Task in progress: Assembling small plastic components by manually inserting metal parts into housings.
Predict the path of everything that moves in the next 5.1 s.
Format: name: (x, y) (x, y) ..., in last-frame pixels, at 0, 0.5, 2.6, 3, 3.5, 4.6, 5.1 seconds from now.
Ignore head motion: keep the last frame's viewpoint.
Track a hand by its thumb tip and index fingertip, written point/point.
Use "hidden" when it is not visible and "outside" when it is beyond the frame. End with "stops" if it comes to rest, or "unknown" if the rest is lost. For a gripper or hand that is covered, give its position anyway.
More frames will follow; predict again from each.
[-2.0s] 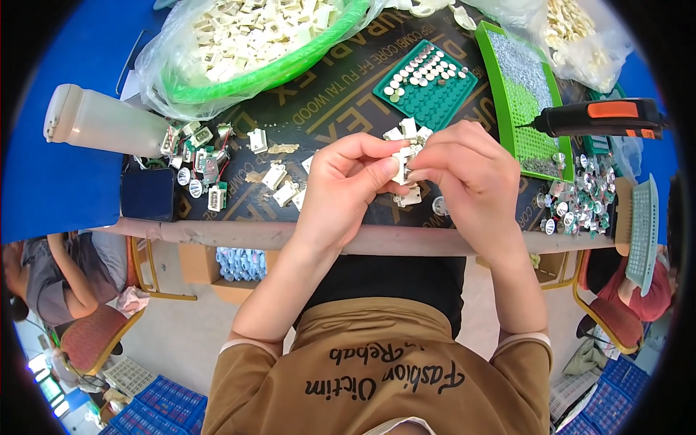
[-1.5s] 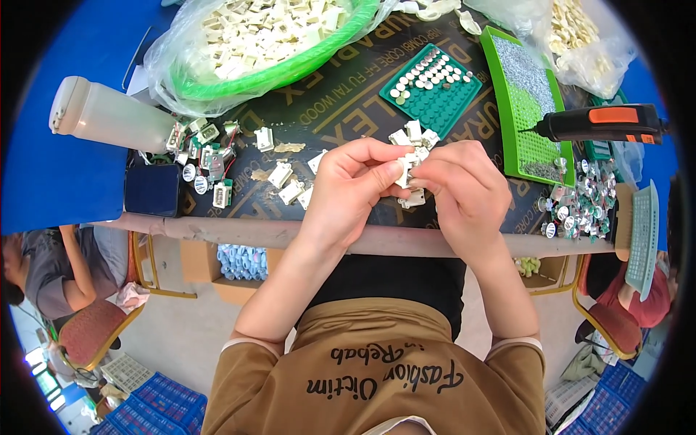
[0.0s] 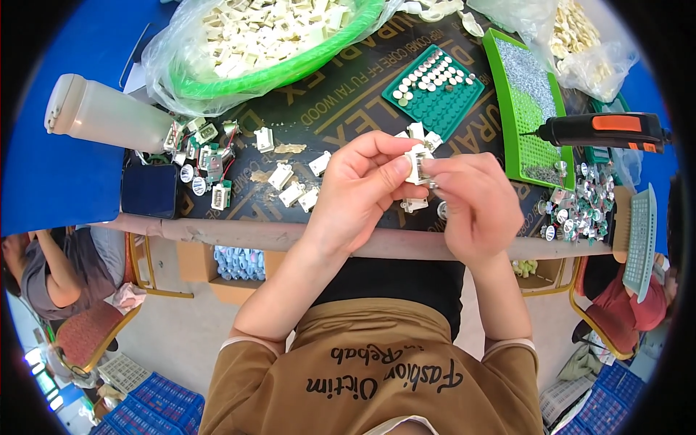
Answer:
white plastic battery housing: (418, 165) (421, 169) hidden hidden (284, 137) stops
left hand: (401, 159)/(412, 144) (407, 164)/(415, 148) (296, 138)/(306, 126) (319, 161)/(323, 139) (419, 157)/(425, 138) (399, 153)/(416, 127) (407, 160)/(421, 134)
right hand: (437, 182)/(442, 176) (450, 164)/(452, 159) (497, 134)/(491, 121) (486, 83)/(480, 76) (479, 84)/(472, 76) (458, 159)/(454, 152) (440, 176)/(442, 162)

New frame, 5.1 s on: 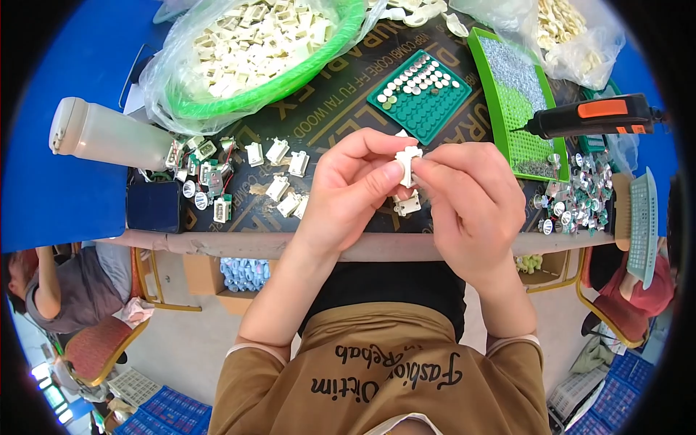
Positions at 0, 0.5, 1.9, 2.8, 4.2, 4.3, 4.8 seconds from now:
white plastic battery housing: (407, 166) (396, 153) (384, 146) (390, 150) (386, 153) (384, 152) (395, 152)
left hand: (393, 165)/(406, 139) (375, 154)/(388, 132) (369, 150)/(381, 130) (371, 148)/(384, 128) (374, 158)/(385, 139) (373, 158)/(384, 139) (382, 156)/(387, 135)
right hand: (427, 178)/(425, 165) (469, 88)/(464, 83) (414, 178)/(404, 143) (450, 83)/(452, 80) (405, 177)/(407, 154) (400, 179)/(402, 155) (417, 149)/(413, 136)

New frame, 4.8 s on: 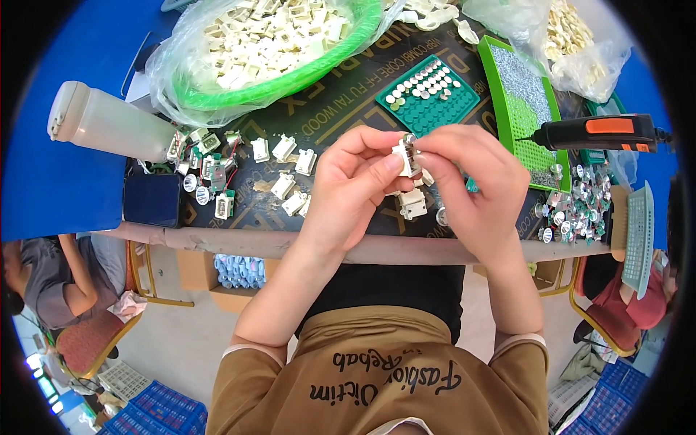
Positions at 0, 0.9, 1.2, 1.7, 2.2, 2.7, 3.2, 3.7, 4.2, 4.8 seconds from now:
white plastic battery housing: hidden hidden hidden hidden hidden hidden (409, 145) (409, 145) (430, 143) (399, 173)
silver button cell: (413, 142) (428, 139) (422, 142) (409, 155) hidden hidden hidden hidden hidden hidden
left hand: (393, 158)/(398, 137) (385, 150)/(395, 133) (387, 151)/(397, 135) (392, 158)/(399, 139) (399, 164)/(407, 143) (390, 156)/(392, 140) (290, 159)/(301, 142) (317, 194)/(320, 144) (379, 154)/(382, 135) (392, 178)/(400, 152)
right hand: (428, 154)/(426, 141) (432, 144)/(428, 121) (429, 143)/(426, 135) (422, 153)/(423, 148) (414, 160)/(416, 146) (399, 147)/(390, 133) (453, 153)/(447, 144) (435, 153)/(419, 134) (433, 162)/(429, 134) (470, 111)/(464, 99)

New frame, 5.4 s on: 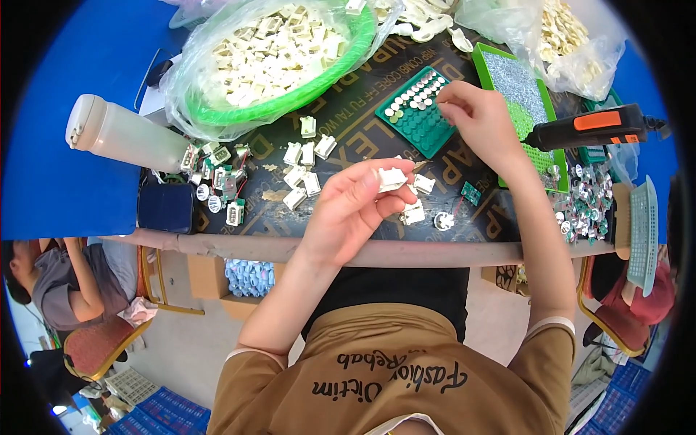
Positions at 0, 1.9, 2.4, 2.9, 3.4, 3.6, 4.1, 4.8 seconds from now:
white plastic battery housing: (390, 179) (385, 180) (384, 180) (380, 175) (384, 171) (388, 168) (374, 167) (381, 175)
left hand: (370, 167)/(400, 152) (367, 179)/(386, 157) (365, 178)/(384, 156) (362, 174)/(379, 152) (364, 171)/(381, 149) (368, 170)/(383, 148) (360, 165)/(372, 144) (363, 173)/(379, 153)
right hand: (449, 110)/(445, 105) (451, 100)/(454, 99) (442, 97)/(443, 95) (444, 102)/(449, 102) (450, 119)/(451, 112) (410, 157)/(414, 150) (391, 197)/(386, 167) (431, 133)/(431, 129)

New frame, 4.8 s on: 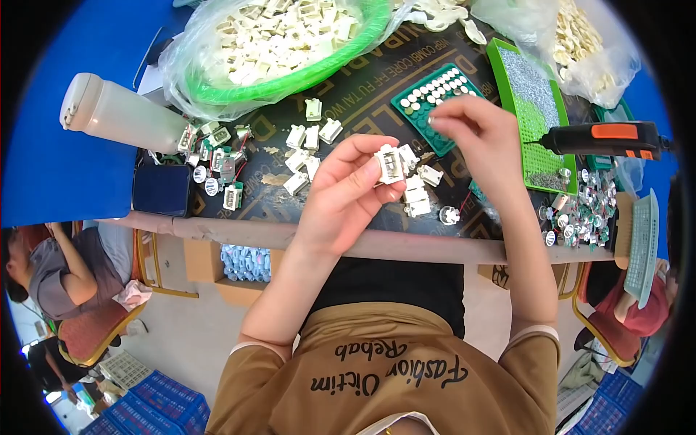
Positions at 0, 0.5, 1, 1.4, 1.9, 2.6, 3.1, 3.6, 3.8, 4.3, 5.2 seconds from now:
white plastic battery housing: (390, 164) (398, 172) (399, 174) (394, 180) (403, 184) (337, 147) hidden hidden hidden hidden hidden
white plastic battery housing: hidden hidden hidden hidden hidden (380, 167) (381, 166) (386, 150) (411, 154) (423, 165) (434, 169)
silver button cell: (431, 121) (440, 171) (407, 171) hidden hidden hidden hidden hidden hidden hidden hidden
silver button cell: hidden hidden hidden hidden hidden hidden hidden hidden (463, 111) (450, 161) (504, 140)
left hand: (371, 161)/(390, 142) (381, 170)/(396, 144) (384, 172)/(397, 151) (384, 178)/(389, 158) (397, 188)/(406, 175) (328, 154)/(337, 142) (371, 171)/(374, 155) (391, 156)/(395, 149) (420, 153)/(426, 142) (415, 158)/(425, 130) (442, 122)/(442, 112)
right hand: (443, 125)/(443, 121) (443, 172)/(439, 158) (416, 177)/(417, 170) (415, 184)/(416, 178) (401, 187)/(397, 163) (456, 123)/(451, 116) (440, 104)/(445, 104) (455, 108)/(447, 97) (461, 120)/(458, 109) (455, 164)/(453, 152) (508, 146)/(511, 137)

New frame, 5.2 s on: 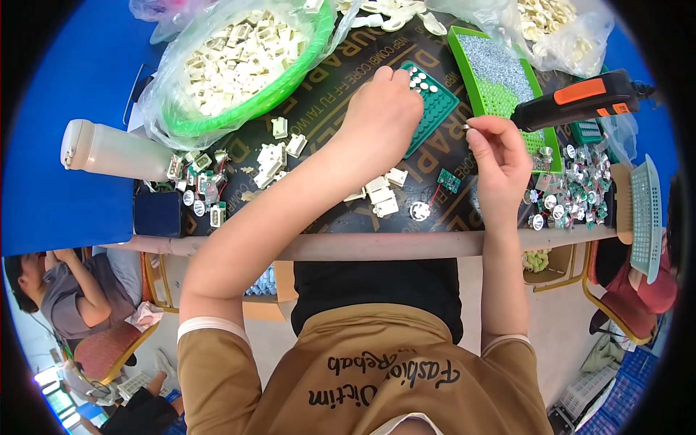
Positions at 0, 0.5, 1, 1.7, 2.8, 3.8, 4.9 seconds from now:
white plastic battery housing: (383, 167) (388, 169) (363, 174) (360, 171) (353, 169) (356, 166) (358, 183)
silver button cell: (467, 127) (418, 177) (390, 182) hidden hidden hidden hidden
left hand: (406, 120)/(403, 110) (399, 186)/(398, 152) (358, 176)/(374, 138) (346, 176)/(366, 141) (340, 170)/(353, 145) (339, 168)/(354, 143) (361, 189)/(361, 168)
right hand: (472, 132)/(473, 122) (426, 174)/(422, 169) (399, 186)/(396, 178) (427, 141)/(423, 131) (374, 182)/(367, 164) (387, 150)/(383, 143) (364, 175)/(341, 158)

